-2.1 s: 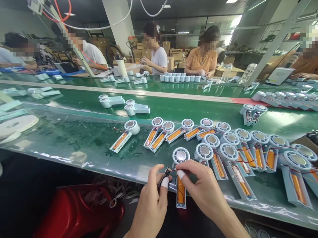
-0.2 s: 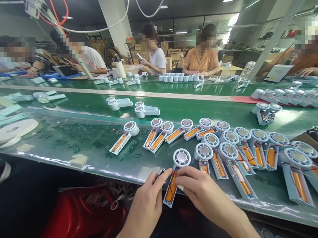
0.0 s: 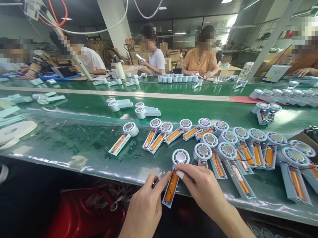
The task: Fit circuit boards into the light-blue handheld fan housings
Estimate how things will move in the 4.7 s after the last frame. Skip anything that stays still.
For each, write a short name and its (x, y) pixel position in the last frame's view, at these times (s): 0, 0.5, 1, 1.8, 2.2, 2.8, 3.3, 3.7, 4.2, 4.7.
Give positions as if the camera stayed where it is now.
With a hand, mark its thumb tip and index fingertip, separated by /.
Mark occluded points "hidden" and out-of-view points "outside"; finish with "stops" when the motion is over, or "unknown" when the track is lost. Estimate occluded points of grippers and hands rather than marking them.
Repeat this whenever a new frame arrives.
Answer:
light-blue handheld fan housing: (175, 175) (177, 177) (177, 176) (181, 176) (178, 176) (177, 182) (178, 181) (183, 179) (181, 176) (185, 180)
narrow black circuit board: (157, 180) (161, 177) (162, 183) (162, 183) (193, 200) (202, 204) (205, 209) (211, 208) (195, 195) (192, 191)
left hand: (152, 191)/(171, 172) (160, 186)/(173, 168) (163, 183)/(168, 169) (163, 185)/(173, 172) (167, 184)/(171, 170) (180, 179)/(181, 174) (179, 176)/(179, 167) (192, 183)/(189, 165) (182, 173)/(179, 165) (181, 172)/(190, 166)
right hand: (181, 173)/(174, 171) (176, 170)/(174, 166) (179, 172)/(172, 176) (175, 174)/(166, 175) (182, 174)/(179, 172) (191, 183)/(188, 182) (193, 178)/(189, 178) (198, 180)/(193, 179) (195, 199)/(192, 199) (191, 186)/(200, 213)

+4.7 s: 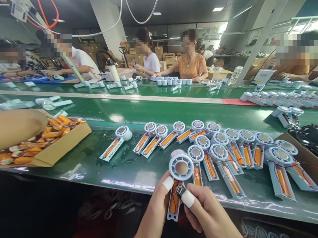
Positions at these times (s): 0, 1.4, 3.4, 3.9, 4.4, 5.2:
light-blue handheld fan housing: (177, 184) (174, 180) hidden (167, 160) stops
narrow black circuit board: (183, 195) (183, 190) hidden (164, 167) (162, 170) (162, 170)
light-blue handheld fan housing: (197, 167) (197, 167) (197, 167) (197, 167) (197, 169) (200, 184)
narrow black circuit board: hidden hidden hidden outside (177, 178) (188, 181)
right hand: (182, 190)/(191, 217) (193, 207)/(189, 186) outside outside (195, 169)/(197, 172) (202, 175)/(198, 180)

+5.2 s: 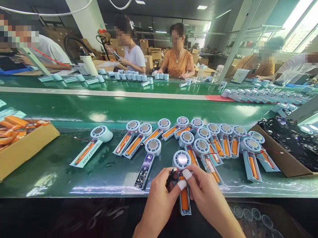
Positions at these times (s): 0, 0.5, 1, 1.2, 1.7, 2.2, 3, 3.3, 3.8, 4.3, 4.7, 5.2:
light-blue handheld fan housing: (183, 180) (182, 180) (179, 182) (175, 181) (171, 178) (168, 180) (178, 177) (177, 178) (175, 178) (178, 178) (173, 178) (172, 178)
narrow black circuit board: (172, 179) (171, 177) (171, 177) (160, 180) (160, 184) (156, 183) (161, 177) (163, 182) (165, 182) (165, 183) (158, 179) (157, 184)
left hand: (183, 180)/(183, 178) (181, 174)/(180, 178) (173, 178)/(174, 185) (171, 174)/(169, 184) (171, 181)/(171, 184) (171, 182)/(167, 188) (167, 174)/(169, 181) (166, 181)/(170, 187) (160, 186)/(168, 192) (160, 183)/(166, 194) (157, 182)/(157, 170) (155, 186)/(162, 174)
right hand: (185, 172)/(182, 177) (188, 170)/(185, 178) (188, 171)/(184, 179) (194, 178)/(186, 172) (178, 180)/(168, 180) (174, 183)/(166, 183) (179, 179)/(171, 178) (176, 177)/(170, 181) (176, 177)/(170, 183) (176, 178)/(167, 180) (189, 179)/(185, 167) (181, 178)/(170, 180)

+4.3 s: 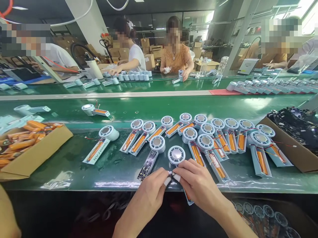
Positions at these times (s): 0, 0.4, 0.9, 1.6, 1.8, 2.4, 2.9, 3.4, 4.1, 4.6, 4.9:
light-blue handheld fan housing: (181, 173) (176, 173) (175, 173) (176, 174) (176, 174) (177, 175) (178, 175) (178, 175) (177, 171) (176, 176) (175, 178)
narrow black circuit board: (168, 178) (161, 174) (161, 178) (163, 173) (162, 173) (160, 181) (159, 182) (159, 180) (159, 179) (158, 181) (157, 182)
left hand: (164, 178)/(170, 188) (160, 176)/(161, 166) (159, 180)/(166, 169) (165, 175)/(169, 185) (163, 174)/(165, 189) (161, 179)/(165, 170) (162, 183)/(165, 172) (163, 181)/(166, 172) (160, 180)/(164, 167) (151, 192)/(172, 174) (153, 190)/(171, 175)
right hand: (179, 172)/(170, 174) (192, 173)/(187, 162) (184, 172)/(173, 174) (175, 178)/(164, 175) (174, 176)/(165, 177) (176, 169)/(171, 175) (175, 170)/(173, 179) (176, 170)/(173, 179) (181, 169)/(170, 164) (184, 167)/(175, 167) (169, 170)/(168, 169)

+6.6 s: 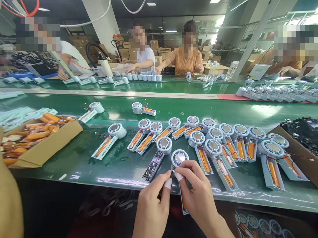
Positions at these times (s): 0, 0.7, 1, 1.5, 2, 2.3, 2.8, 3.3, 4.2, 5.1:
light-blue handheld fan housing: (182, 178) (181, 180) (179, 181) (176, 189) (174, 178) (175, 179) (178, 176) (176, 173) hidden (180, 175)
narrow black circuit board: (167, 180) (167, 184) (198, 207) (204, 214) (196, 202) (199, 207) (200, 207) (197, 188) (192, 198) (192, 185)
left hand: (166, 181)/(173, 173) (172, 184)/(178, 173) (172, 183)/(173, 176) (183, 182)/(185, 174) (178, 177)/(178, 166) (181, 179)/(178, 168) (187, 187)/(180, 166) (178, 175)/(176, 163) unknown
right hand: (183, 173)/(175, 172) (182, 173)/(174, 171) (183, 179)/(179, 176) (194, 188)/(192, 189) (193, 169)/(190, 172) (196, 177)/(190, 178) (189, 186)/(189, 182) (189, 186)/(190, 177) (186, 178)/(188, 205) (193, 195)/(190, 175)

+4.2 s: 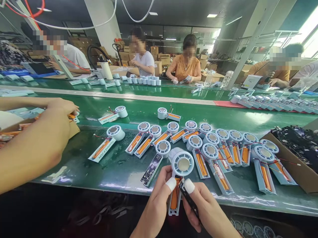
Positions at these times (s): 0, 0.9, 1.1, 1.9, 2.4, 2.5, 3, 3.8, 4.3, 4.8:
narrow black circuit board: (152, 170) (152, 170) (152, 170) (152, 170) (154, 171) (156, 173) stops
light-blue handheld fan housing: hidden (179, 178) (179, 177) (181, 170) stops
narrow black circuit board: (190, 200) (190, 189) (189, 188) (184, 183) (184, 176) stops
right hand: (184, 181)/(186, 208) (191, 198)/(188, 178) (190, 197)/(188, 177) (188, 200)/(193, 170) (189, 189)/(188, 167) (189, 189)/(187, 169) (190, 191)/(184, 174) (185, 190)/(182, 170) stops

